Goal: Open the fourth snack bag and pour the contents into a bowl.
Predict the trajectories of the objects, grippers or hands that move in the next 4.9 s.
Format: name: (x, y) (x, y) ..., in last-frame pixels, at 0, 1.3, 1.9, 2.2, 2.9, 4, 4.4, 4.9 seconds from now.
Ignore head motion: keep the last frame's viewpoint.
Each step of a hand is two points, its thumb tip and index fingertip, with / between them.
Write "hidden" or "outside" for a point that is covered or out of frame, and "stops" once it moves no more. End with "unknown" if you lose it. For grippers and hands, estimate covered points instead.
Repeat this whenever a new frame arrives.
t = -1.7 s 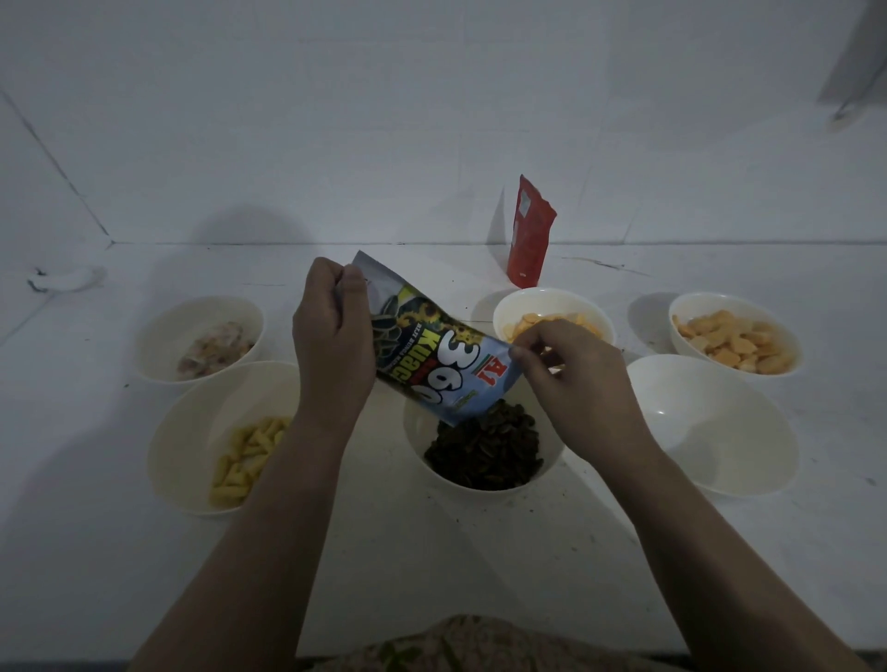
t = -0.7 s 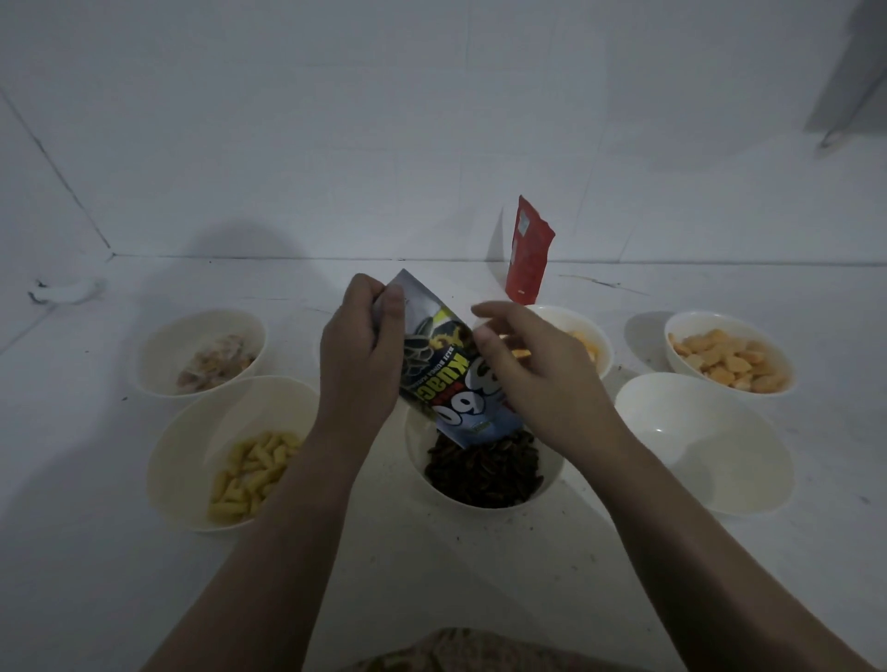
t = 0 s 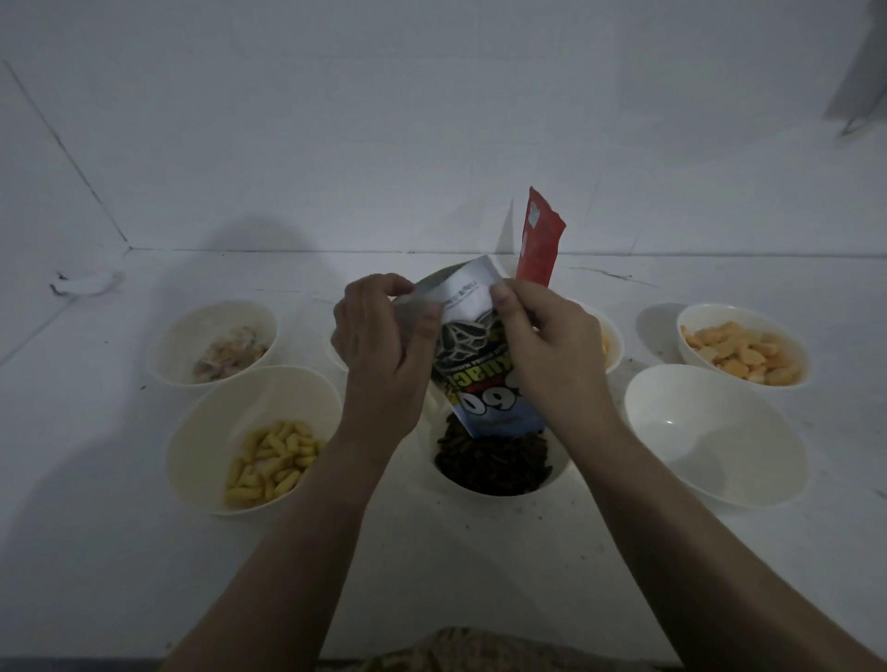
blue sunflower seed bag: (474, 346) (491, 340) (505, 365) (511, 360) (485, 321) outside outside outside
left hand: (430, 302)/(415, 295) (468, 269)/(470, 266) (490, 323)/(490, 299) (486, 384)/(496, 358) (459, 320)/(463, 296) outside outside outside
right hand: (503, 281)/(481, 303) (561, 286)/(533, 265) (574, 275)/(545, 297) (579, 263)/(563, 301) (524, 338)/(525, 328) outside outside outside

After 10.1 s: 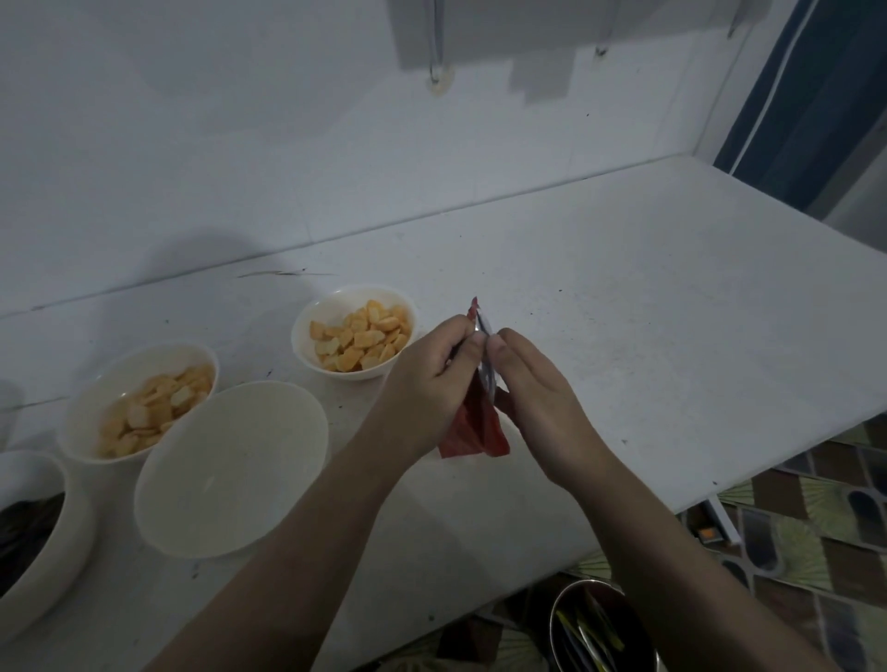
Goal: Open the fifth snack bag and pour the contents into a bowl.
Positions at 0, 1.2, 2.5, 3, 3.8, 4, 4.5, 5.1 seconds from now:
red foil snack bag: (477, 391) (467, 378) (437, 297) (370, 313) (96, 375) (69, 389) (99, 400) (128, 406)
left hand: (484, 334)/(475, 366) (463, 323)/(454, 365) (390, 308)/(423, 303) (316, 274)/(352, 281) outside/(40, 346) outside/(2, 371) outside/(0, 386) outside/(23, 389)
right hand: (487, 332)/(479, 366) (470, 342)/(501, 382) (476, 291)/(512, 341) (406, 286)/(435, 319) (120, 375)/(165, 396) (66, 337)/(73, 333) (164, 356)/(157, 372) (203, 376)/(194, 391)

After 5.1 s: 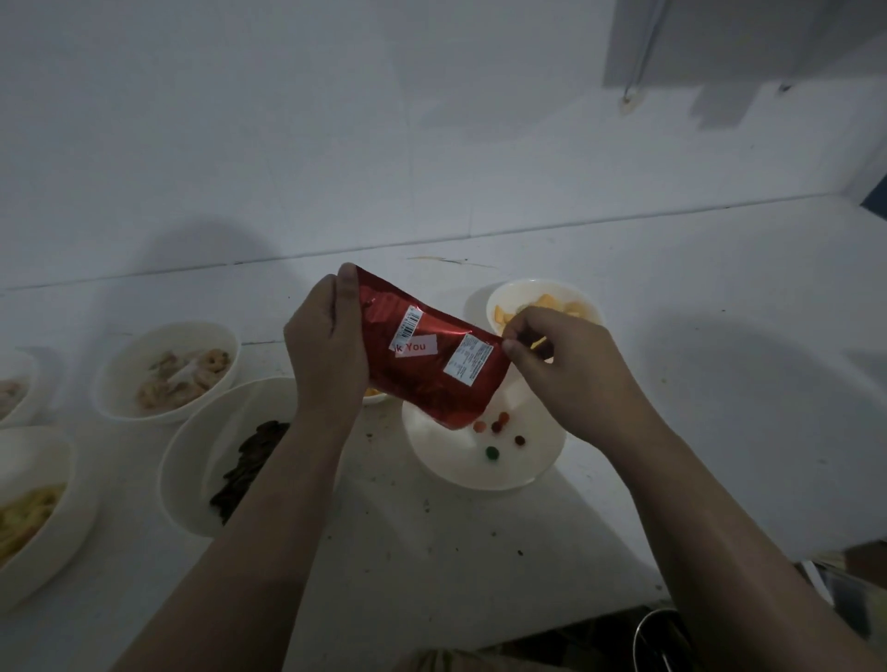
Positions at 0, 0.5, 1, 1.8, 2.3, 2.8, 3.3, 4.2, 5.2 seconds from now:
red foil snack bag: (427, 349) (429, 352) (436, 349) (447, 362) (455, 360) (463, 364) (483, 355) (483, 360) (461, 355)
left hand: (344, 271)/(357, 321) (351, 272)/(360, 321) (362, 270)/(368, 319) (404, 276)/(393, 324) (408, 291)/(402, 332) (429, 311)/(400, 302) (460, 308)/(455, 289) (469, 364)/(472, 338) (419, 302)/(437, 294)
right hand: (507, 332)/(503, 344) (507, 342)/(500, 350) (511, 344)/(502, 353) (497, 334)/(483, 340) (482, 329)/(466, 330) (513, 310)/(493, 317) (562, 289)/(520, 279) (545, 291)/(527, 292) (462, 384)/(462, 344)

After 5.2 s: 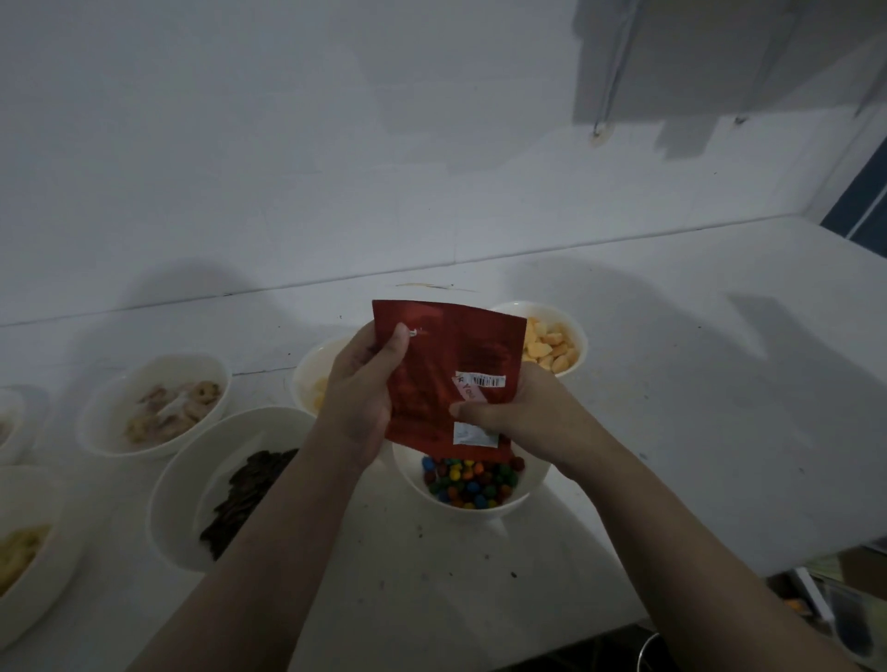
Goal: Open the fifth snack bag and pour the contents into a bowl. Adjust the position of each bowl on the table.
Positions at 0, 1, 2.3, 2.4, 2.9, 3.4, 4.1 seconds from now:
red foil snack bag: (449, 378) (776, 549) outside outside outside hidden hidden
left hand: (405, 329)/(422, 321) (718, 517)/(723, 521) (684, 658)/(687, 661) (707, 663)/(711, 665) outside (44, 471)/(74, 465) outside/(5, 438)
right hand: (449, 407)/(448, 368) outside outside outside outside (250, 420)/(225, 446) (57, 439)/(91, 426)

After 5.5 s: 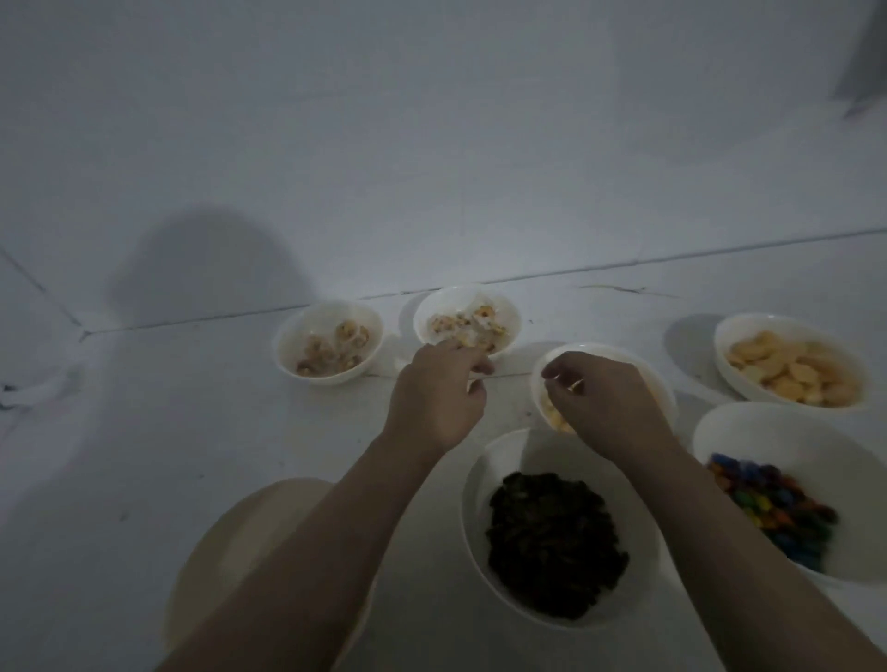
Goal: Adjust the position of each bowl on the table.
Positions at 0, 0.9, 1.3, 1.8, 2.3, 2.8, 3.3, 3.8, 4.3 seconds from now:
small bowl of orange crackers: (599, 392) (588, 397) (586, 321) (589, 309) stops
small bowl of orange crackers: (790, 363) (792, 360) (740, 318) (728, 299) stops
large bowl of yellow snack sticks: (263, 561) (263, 561) (263, 561) (263, 561) (263, 561) (263, 561) (263, 561) (263, 561) (348, 454)
large bowl of dark seeds: (559, 529) (559, 529) (559, 529) (559, 529) (559, 529) (569, 439) (590, 413) stops
large white bowl for colorful candies: (790, 488) (790, 488) (790, 488) (790, 488) (790, 488) (790, 430) (747, 400) stops
left hand: (477, 377)/(492, 363) (668, 412)/(656, 413) (630, 346)/(635, 339) (633, 338)/(633, 324) (670, 452)/(630, 424) (618, 488)/(619, 461) (624, 466)/(634, 448) (472, 556)/(413, 522) (399, 504)/(401, 482)
right hand: (553, 377)/(545, 372) (771, 389)/(750, 382) (733, 345)/(707, 339) (721, 322)/(698, 313) (743, 439)/(725, 439) (759, 479)/(731, 473) (749, 450)/(717, 430) (630, 487)/(597, 457) (532, 477)/(529, 429)

